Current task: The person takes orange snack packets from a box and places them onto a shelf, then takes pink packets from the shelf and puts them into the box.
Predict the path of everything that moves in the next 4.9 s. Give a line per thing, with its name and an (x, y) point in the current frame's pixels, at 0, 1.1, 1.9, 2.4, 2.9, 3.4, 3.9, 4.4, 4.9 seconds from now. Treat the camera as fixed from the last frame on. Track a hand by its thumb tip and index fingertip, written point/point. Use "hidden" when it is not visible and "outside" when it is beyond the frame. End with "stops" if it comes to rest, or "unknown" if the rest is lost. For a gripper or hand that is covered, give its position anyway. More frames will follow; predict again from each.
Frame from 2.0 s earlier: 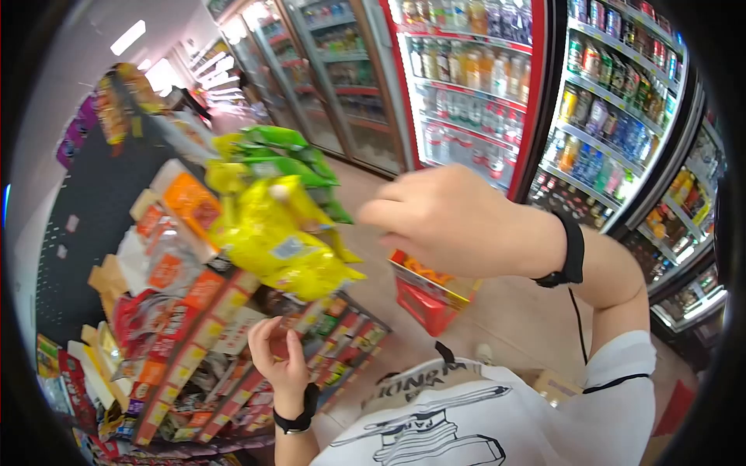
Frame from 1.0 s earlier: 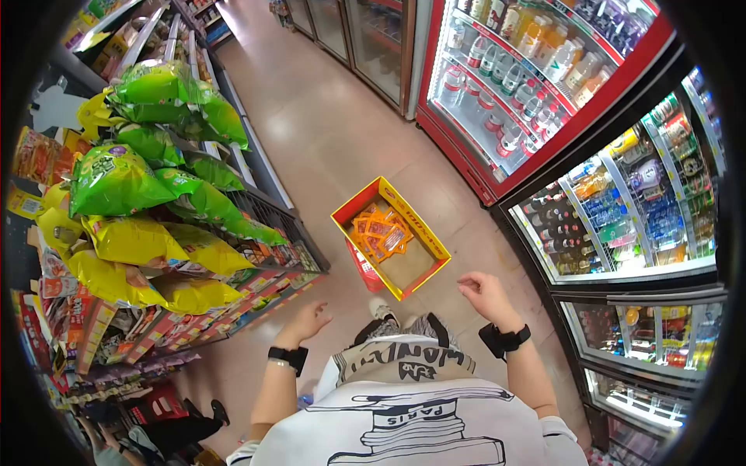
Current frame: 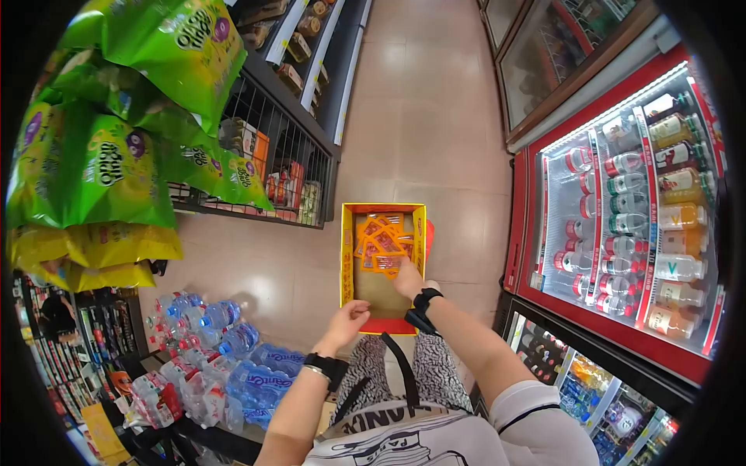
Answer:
stack of orange snack packets: hidden (380, 291) (354, 318) (339, 314) (338, 321) (338, 324) (330, 328) (320, 338) (331, 406)
left hand: (368, 314)/(368, 305) (374, 297)/(370, 271) (358, 324)/(357, 321) (344, 320)/(344, 316) (343, 326)/(343, 322) (343, 330)/(343, 325) (335, 333)/(335, 329) (312, 346)/(322, 327) (300, 398)/(337, 381)
right hand: (395, 273)/(399, 260) (383, 292)/(388, 282) (378, 238)/(381, 224) (385, 237)/(384, 230) (367, 267)/(366, 266) (381, 257)/(379, 244) (377, 264)/(377, 256) (376, 344)/(377, 325) (357, 410)/(350, 394)

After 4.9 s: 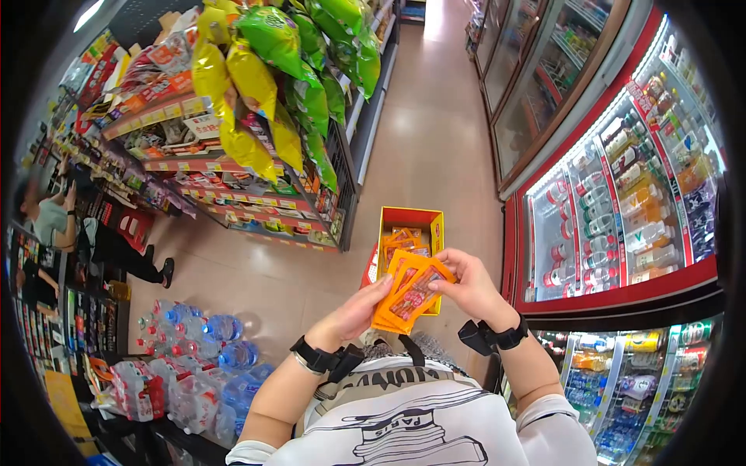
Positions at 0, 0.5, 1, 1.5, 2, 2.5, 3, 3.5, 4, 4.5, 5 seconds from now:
stack of orange snack packets: (408, 290) (446, 317) (496, 372) (501, 374) (454, 328) (361, 351) (219, 293) (184, 260) (161, 186) (133, 102) (196, 17)
left hand: (387, 276)/(409, 276) (423, 302)/(439, 294) (492, 339)/(500, 348) (491, 340)/(510, 347) (426, 314)/(455, 304) (375, 369)/(377, 341) (195, 286)/(196, 269) (179, 256)/(196, 239) (179, 202)/(191, 183) (142, 122)/(163, 68) (187, 109)/(193, 66)
right hand: (431, 286)/(427, 267) (475, 314)/(464, 286) (512, 357)/(487, 362) (503, 363)/(487, 368) (467, 304)/(465, 285) (368, 345)/(340, 320) (223, 305)/(226, 287) (188, 280)/(198, 269) (153, 201)/(129, 160) (126, 96)/(116, 85) (198, 6)/outside

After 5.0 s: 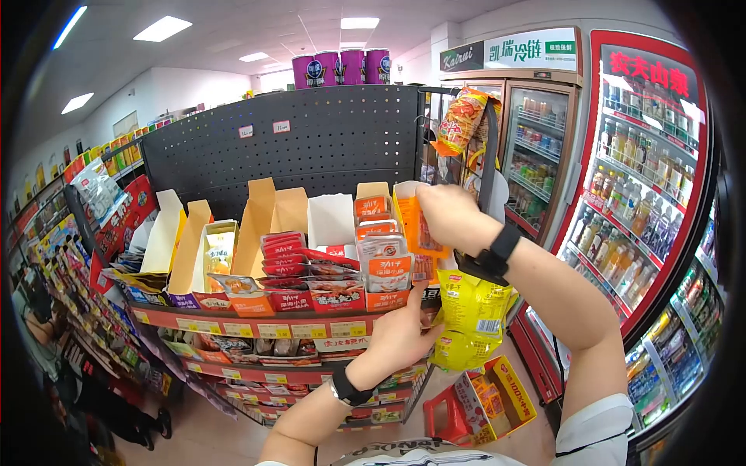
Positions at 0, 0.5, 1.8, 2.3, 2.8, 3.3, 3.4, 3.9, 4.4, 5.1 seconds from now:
stack of orange snack packets: (427, 230) (423, 237) (448, 245) hidden hidden hidden hidden hidden hidden hidden
stack of orange snack packets: hidden hidden hidden hidden hidden hidden hidden (491, 393) (487, 399) (503, 405)
left hand: (437, 330)/(420, 284) (435, 336)/(422, 288) (430, 362)/(431, 322) (447, 430)/(446, 422) (465, 449)/(458, 439) (474, 424)/(468, 417) (480, 421)/(474, 414) (495, 420)/(493, 417) (496, 418)/(495, 415) (501, 407)/(496, 401)
right hand: (432, 218)/(429, 206) (422, 230)/(419, 230) (509, 321)/(513, 312) (547, 453)/(548, 451) (548, 440)/(547, 439) (542, 412)/(541, 410) (534, 406)/(533, 403) (494, 401)/(498, 388) (493, 390)/(493, 385) (506, 402)/(508, 400)

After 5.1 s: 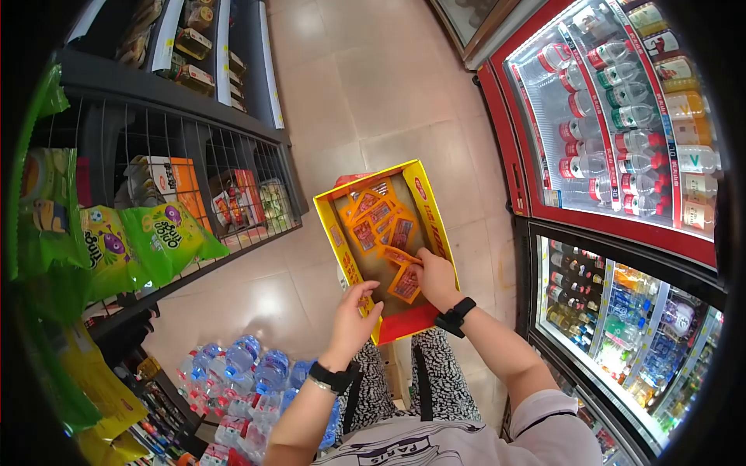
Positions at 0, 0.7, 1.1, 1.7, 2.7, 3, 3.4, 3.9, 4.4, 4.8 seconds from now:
stack of orange snack packets: (404, 275) (393, 286) (366, 296) (327, 326) (362, 377) (423, 461) outside outside outside outside
left hand: (380, 306)/(376, 287) (380, 288)/(383, 275) (373, 296)/(372, 285) (338, 324)/(331, 308) (389, 387)/(381, 358) outside/(456, 453) outside outside outside outside
right hand: (412, 268)/(419, 263) (416, 293)/(415, 284) (402, 299)/(394, 294) (395, 241)/(404, 216) (493, 373)/(494, 345) (486, 433)/(499, 417) outside/(546, 440) outside outside outside

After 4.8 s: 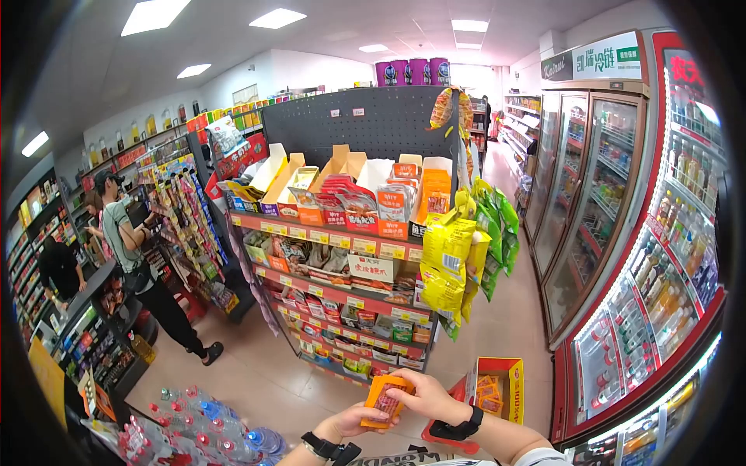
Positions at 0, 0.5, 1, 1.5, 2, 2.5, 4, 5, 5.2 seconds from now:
stack of orange snack packets: (387, 401) (385, 371) (414, 297) (425, 172) (432, 189) (439, 188) (428, 194) hidden hidden
left hand: (383, 415)/(399, 407) (391, 391)/(398, 368) (415, 311)/(427, 293) (423, 243)/(419, 216) (417, 254)/(418, 221) (413, 257)/(418, 221) (406, 399)/(413, 372) (442, 393)/(443, 383) (445, 401)/(443, 391)
right hand: (391, 394)/(390, 379) (378, 357)/(382, 346) (424, 292)/(420, 271) (437, 161)/(433, 153) (431, 190)/(433, 190) (435, 198)/(432, 194) (504, 464)/(507, 461) (501, 433)/(505, 430) (505, 422)/(508, 418)

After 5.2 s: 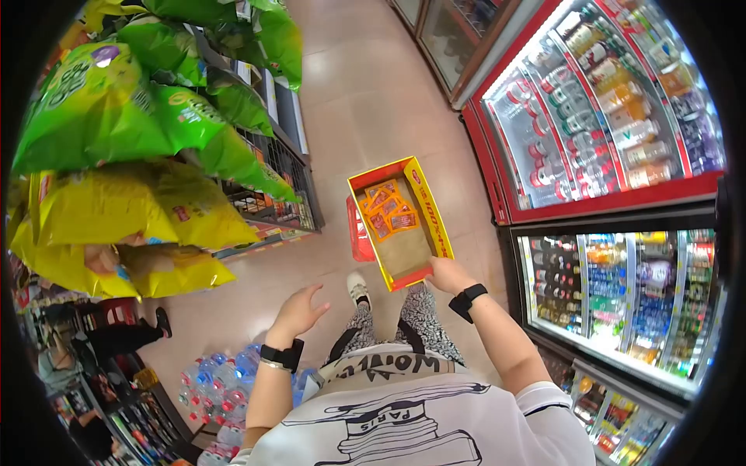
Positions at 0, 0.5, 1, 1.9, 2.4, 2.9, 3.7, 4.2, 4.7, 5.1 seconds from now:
stack of orange snack packets: (401, 221) (401, 221) (402, 222) (379, 261) (367, 276) (365, 272) (385, 270) (388, 289) (325, 365) (271, 436)
left hand: (328, 307)/(320, 285) (391, 286)/(384, 275) (396, 272)/(395, 266) (383, 257)/(387, 254) (369, 271)/(372, 269) (366, 267)/(369, 263) (382, 267)/(385, 249) (357, 300)/(368, 271) (353, 368)/(329, 336) (290, 431)/(277, 410)
right hand: (428, 278)/(431, 269) (406, 223)/(403, 220) (395, 222)/(394, 216) (387, 221)/(388, 230) (387, 229)/(394, 212) (395, 224)/(399, 215) (434, 230)/(427, 226) (407, 265)/(399, 255) (328, 346)/(335, 341) (272, 448)/(238, 427)

